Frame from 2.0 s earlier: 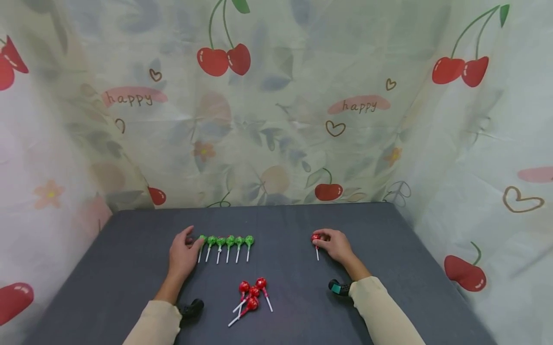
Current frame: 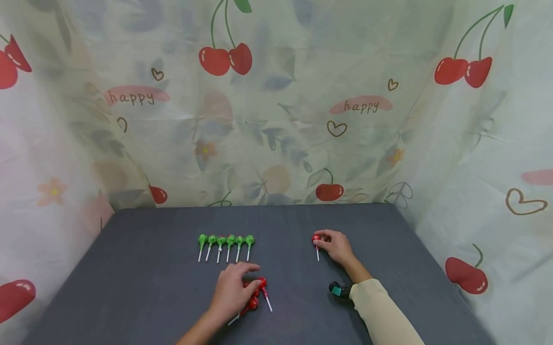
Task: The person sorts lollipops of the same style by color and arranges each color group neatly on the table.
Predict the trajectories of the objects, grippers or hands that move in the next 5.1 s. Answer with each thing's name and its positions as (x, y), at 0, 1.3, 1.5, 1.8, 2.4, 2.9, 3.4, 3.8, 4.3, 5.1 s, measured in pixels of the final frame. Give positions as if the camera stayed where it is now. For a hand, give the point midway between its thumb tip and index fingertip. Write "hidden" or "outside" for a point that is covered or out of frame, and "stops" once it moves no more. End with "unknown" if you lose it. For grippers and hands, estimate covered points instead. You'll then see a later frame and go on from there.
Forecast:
red lollipop: (264, 291) (267, 293) (268, 291) (269, 283) (273, 258) (281, 251) (290, 250) (298, 251) stops
left hand: (261, 271) (267, 278) (268, 277) (269, 269) (274, 247) (281, 240) (290, 239) (298, 239) (300, 240) (299, 247)

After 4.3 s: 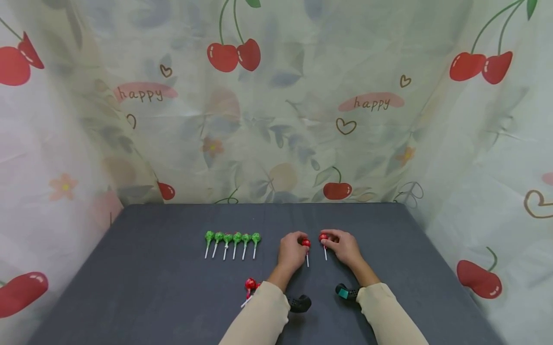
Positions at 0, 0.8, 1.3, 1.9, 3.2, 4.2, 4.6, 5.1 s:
left hand: (307, 239) (306, 246) (307, 249) (316, 244) (311, 245) (283, 269) (269, 276) (261, 280)

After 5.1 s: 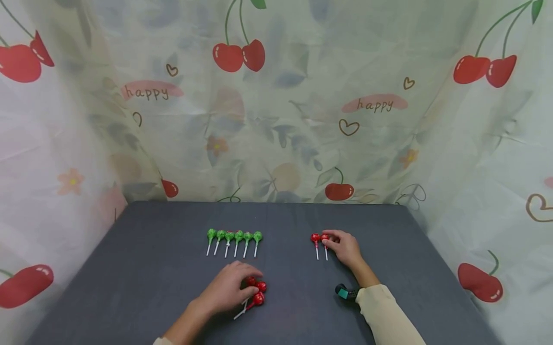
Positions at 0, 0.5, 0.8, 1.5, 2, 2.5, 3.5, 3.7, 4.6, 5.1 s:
red lollipop: (251, 286) (249, 289) (247, 289) (250, 262) (267, 252) (292, 252) (299, 254) (299, 254) (301, 255) (304, 249)
left hand: (261, 278) (257, 279) (254, 277) (259, 250) (272, 241) (294, 240) (301, 242) (301, 244) (303, 253) (306, 247)

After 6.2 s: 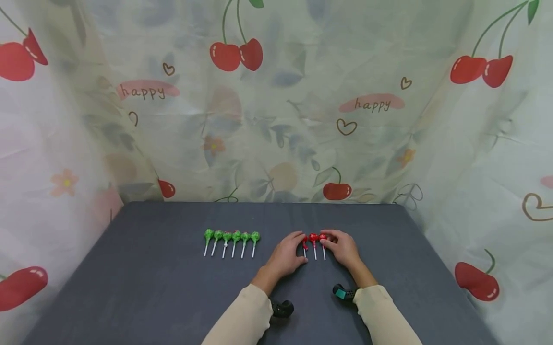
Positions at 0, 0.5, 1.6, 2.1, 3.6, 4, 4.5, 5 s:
left hand: (306, 244) (306, 244) (305, 244) (306, 244) (302, 246) (295, 252) (278, 261) (267, 275)

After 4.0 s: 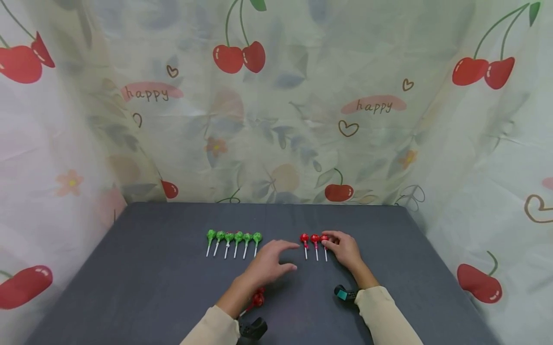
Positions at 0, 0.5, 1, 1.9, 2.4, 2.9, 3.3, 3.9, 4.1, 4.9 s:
red lollipop: hidden (252, 296) (252, 296) (252, 296) (256, 288) (264, 268) (276, 253) (289, 249) (291, 249) (293, 245)
left hand: (297, 253) (280, 262) (269, 276) (262, 285) (263, 277) (269, 256) (280, 242) (291, 238) (293, 238) (295, 233)

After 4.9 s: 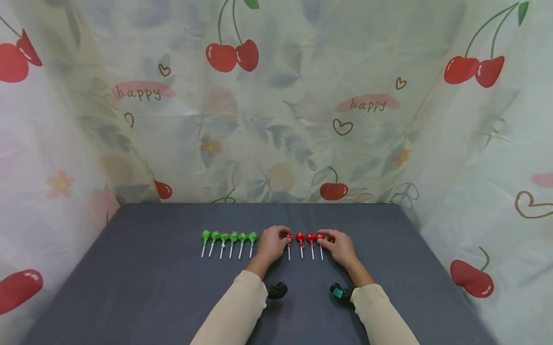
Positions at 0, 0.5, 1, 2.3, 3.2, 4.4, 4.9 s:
left hand: (290, 232) (290, 233) (292, 233) (288, 238) (263, 284) (258, 300) (262, 289)

